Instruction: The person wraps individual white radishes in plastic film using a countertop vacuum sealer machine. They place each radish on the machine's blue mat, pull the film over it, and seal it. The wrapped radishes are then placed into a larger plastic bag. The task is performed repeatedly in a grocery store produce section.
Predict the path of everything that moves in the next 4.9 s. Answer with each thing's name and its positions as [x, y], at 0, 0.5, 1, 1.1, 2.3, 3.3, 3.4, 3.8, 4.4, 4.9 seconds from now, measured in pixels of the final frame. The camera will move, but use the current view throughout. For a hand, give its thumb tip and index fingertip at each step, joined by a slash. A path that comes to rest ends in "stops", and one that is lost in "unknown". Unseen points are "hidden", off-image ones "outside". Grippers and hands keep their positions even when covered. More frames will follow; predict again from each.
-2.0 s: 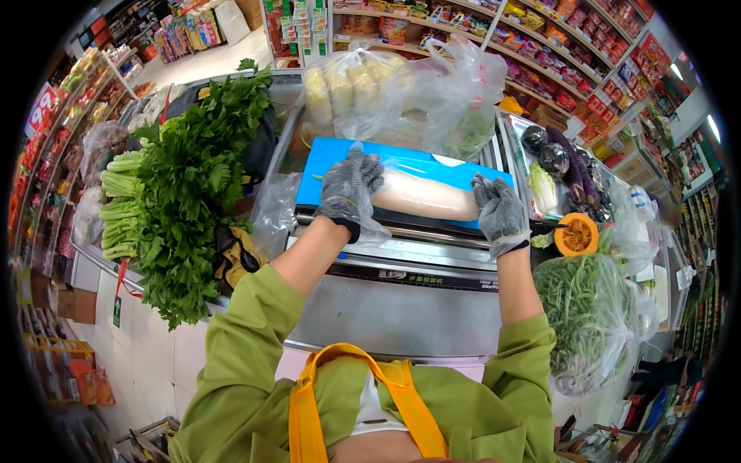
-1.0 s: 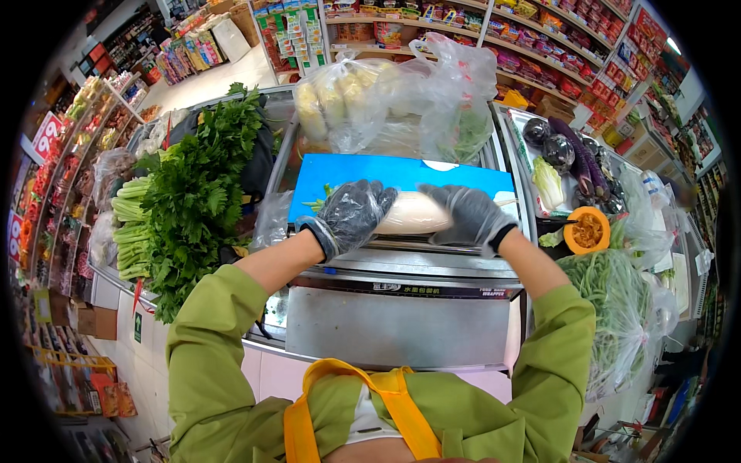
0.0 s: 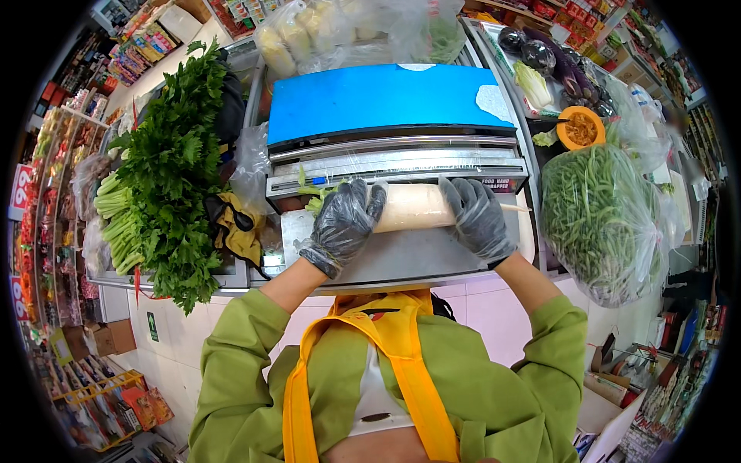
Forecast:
large white radish with leafy top: [410, 206] [409, 206] [411, 215] [407, 215] [396, 213] [396, 214] [396, 213] [399, 208] [403, 207] [399, 202]
clear plastic wrapping film: [411, 174] [408, 172] [399, 178] [398, 177] [391, 178] [388, 178] [388, 178] [397, 176] [397, 176] [393, 170]
left hand: [360, 207]/[374, 182] [362, 208]/[372, 188] [322, 231]/[299, 187] [355, 239]/[340, 192] [389, 267]/[388, 237] [372, 229]/[369, 209] [376, 224]/[370, 202] [364, 223]/[365, 203] [366, 216]/[367, 201] [369, 201]/[351, 191]
right hand: [449, 218]/[446, 177] [415, 229]/[413, 195] [412, 231]/[401, 188] [410, 231]/[400, 187] [407, 237]/[391, 187] [372, 231]/[349, 186] [414, 224]/[395, 174] [374, 252]/[341, 211] [414, 235]/[396, 201] [348, 174]/[336, 162]

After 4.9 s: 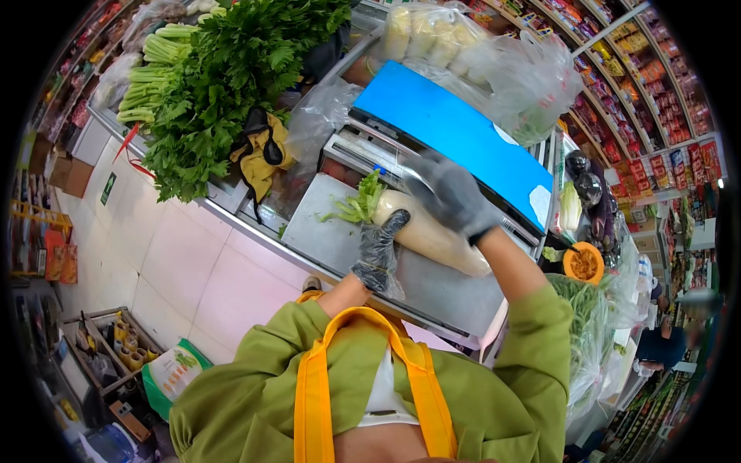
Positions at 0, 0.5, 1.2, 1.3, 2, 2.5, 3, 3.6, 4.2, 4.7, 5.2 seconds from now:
large white radish with leafy top: [426, 233] [430, 236] [450, 328] [465, 354] outside [552, 454] [585, 429] [606, 408] [611, 371] [603, 371] [611, 378]
left hand: [405, 215]/[391, 195] [398, 213]/[388, 199] [445, 282]/[474, 262] [485, 320]/[493, 285] [532, 460]/[540, 447] [543, 456]/[545, 446] [577, 433]/[583, 422] [602, 415]/[605, 403] [614, 369]/[609, 363] [602, 371]/[605, 357] [617, 385]/[619, 369]
right hand: [409, 182]/[405, 164] [507, 251]/[511, 256] [458, 355]/[428, 316] [461, 371]/[452, 336] outside outside/[536, 458] [595, 426]/[595, 422] [594, 415]/[596, 407] [595, 389]/[595, 382] [610, 393]/[606, 377] [589, 402]/[589, 391]

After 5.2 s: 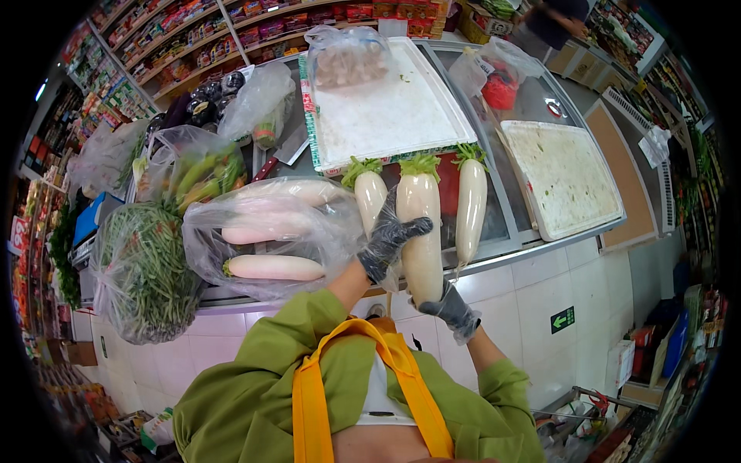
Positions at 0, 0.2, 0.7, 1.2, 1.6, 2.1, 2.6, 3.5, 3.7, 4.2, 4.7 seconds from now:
slender white radish with leafy top: [420, 237] [429, 240] [424, 226] [411, 212] [426, 202] [413, 208] [405, 214] stops
shorter white radish with leafy top: [471, 212] [471, 212] [471, 212] [471, 212] [471, 212] [468, 203] [470, 225] [444, 225] [454, 213] [463, 206] [430, 219]
left hand: [430, 222]/[418, 187] [448, 224]/[424, 183] [395, 159]/[426, 174] [377, 145]/[411, 160] [388, 136]/[428, 151] [392, 138]/[394, 148] [469, 203]/[471, 188] [440, 193]/[450, 197] [464, 210]/[454, 186] [444, 169]/[448, 162] [410, 157]/[425, 164]
right hand: [418, 305]/[415, 279] [420, 301]/[423, 278] [455, 261]/[422, 266] [475, 259]/[471, 252] [420, 264]/[440, 224] [455, 239]/[483, 213] [485, 274]/[456, 253] [471, 261]/[456, 256] [441, 256]/[479, 222] [458, 253]/[471, 212] [440, 274]/[439, 243]

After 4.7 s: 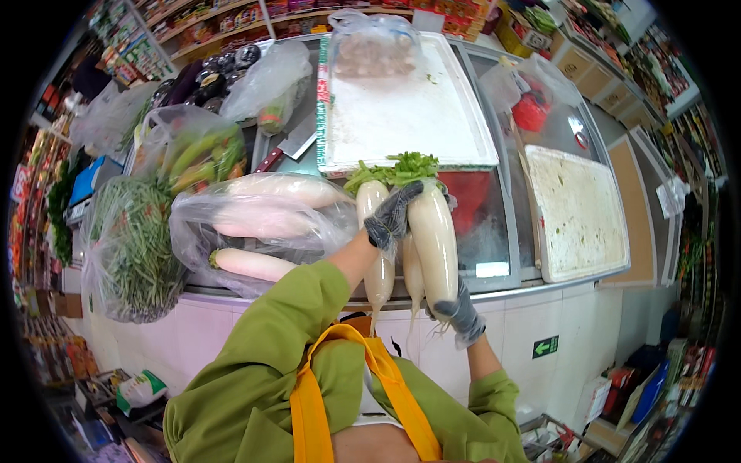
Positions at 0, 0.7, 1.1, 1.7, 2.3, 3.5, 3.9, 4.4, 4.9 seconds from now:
shorter white radish with leafy top: [433, 245] [460, 229] [481, 222] [472, 225] [472, 225] [472, 225] hidden hidden hidden
leafless white radish with long root: [262, 221] [262, 221] [262, 221] [262, 221] [290, 216] [121, 305] [96, 340] [68, 221] [81, 189]
white radish with trimmed green stub: [257, 265] [257, 265] [257, 265] [257, 265] [273, 267] [279, 225] hidden hidden hidden
left hand: [423, 179]/[439, 188] [454, 169]/[455, 158] [444, 205]/[450, 195] [244, 269]/[239, 246] [243, 216]/[244, 209] [134, 351]/[125, 321] [111, 371]/[103, 351] [72, 280]/[64, 270] [72, 215]/[74, 216]
right hand: [432, 303]/[437, 268] [460, 287]/[458, 272] [518, 260]/[493, 268] [402, 241]/[407, 220] [301, 274]/[304, 249] [307, 239]/[320, 206] [105, 319]/[85, 303] [77, 227]/[66, 209] [84, 194]/[82, 177]

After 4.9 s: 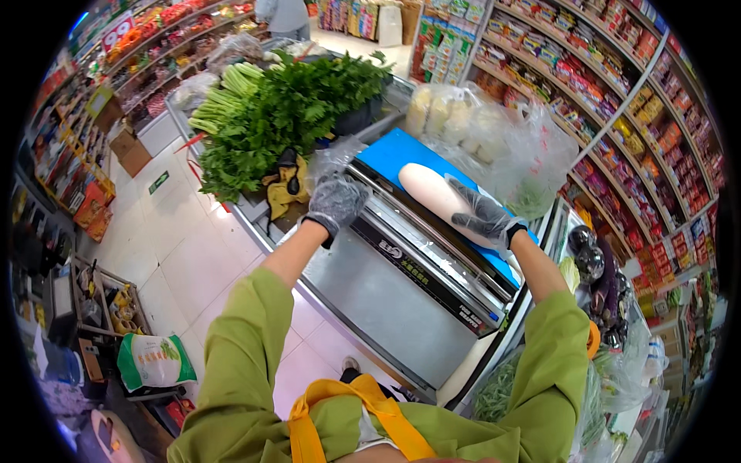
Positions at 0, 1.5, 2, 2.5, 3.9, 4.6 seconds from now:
leafless white radish with long root: [446, 199] [447, 197] [447, 197] [447, 197] [446, 195] [412, 249]
clear plastic wrapping film: [411, 237] [428, 228] [428, 227] [438, 235] [453, 177] [421, 236]
left hand: [365, 192]/[356, 190] [381, 185]/[387, 155] [387, 189]/[396, 158] [410, 204]/[387, 184] [425, 144]/[435, 124] [387, 238]/[414, 218]
right hand: [452, 221]/[455, 177] [497, 289]/[497, 293] [492, 295]/[481, 307] [489, 295]/[479, 306] [484, 219]/[500, 206] [434, 273]/[447, 238]

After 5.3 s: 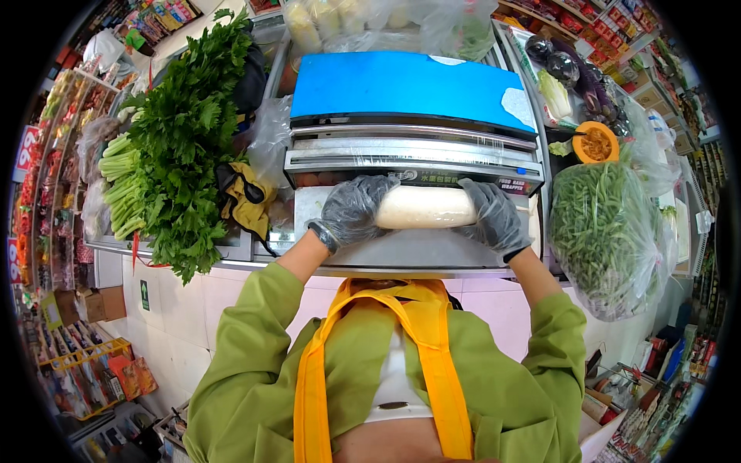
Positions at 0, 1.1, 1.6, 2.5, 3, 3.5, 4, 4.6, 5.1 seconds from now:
leafless white radish with long root: [423, 207] [433, 207] [423, 200] [415, 198] [422, 192] [422, 187] [429, 209] [570, 325] [620, 366]
small blue film cutter slider: [521, 170] [521, 170] [521, 170] [521, 170] [431, 158] [322, 155] [319, 161] hidden hidden
left hand: [397, 224]/[397, 184] [399, 215]/[411, 179] [410, 226]/[403, 182] [408, 210]/[405, 190] [403, 183]/[382, 175] [407, 178]/[383, 174] [419, 197]/[408, 178] [573, 275]/[583, 273] [630, 357]/[630, 358]
right hand: [449, 222]/[459, 179] [497, 224]/[501, 209] [431, 202]/[424, 172] [424, 211]/[405, 164] [501, 175]/[493, 159] [341, 152]/[339, 146] [469, 259]/[451, 207] [535, 370]/[556, 340] [608, 388]/[610, 373]

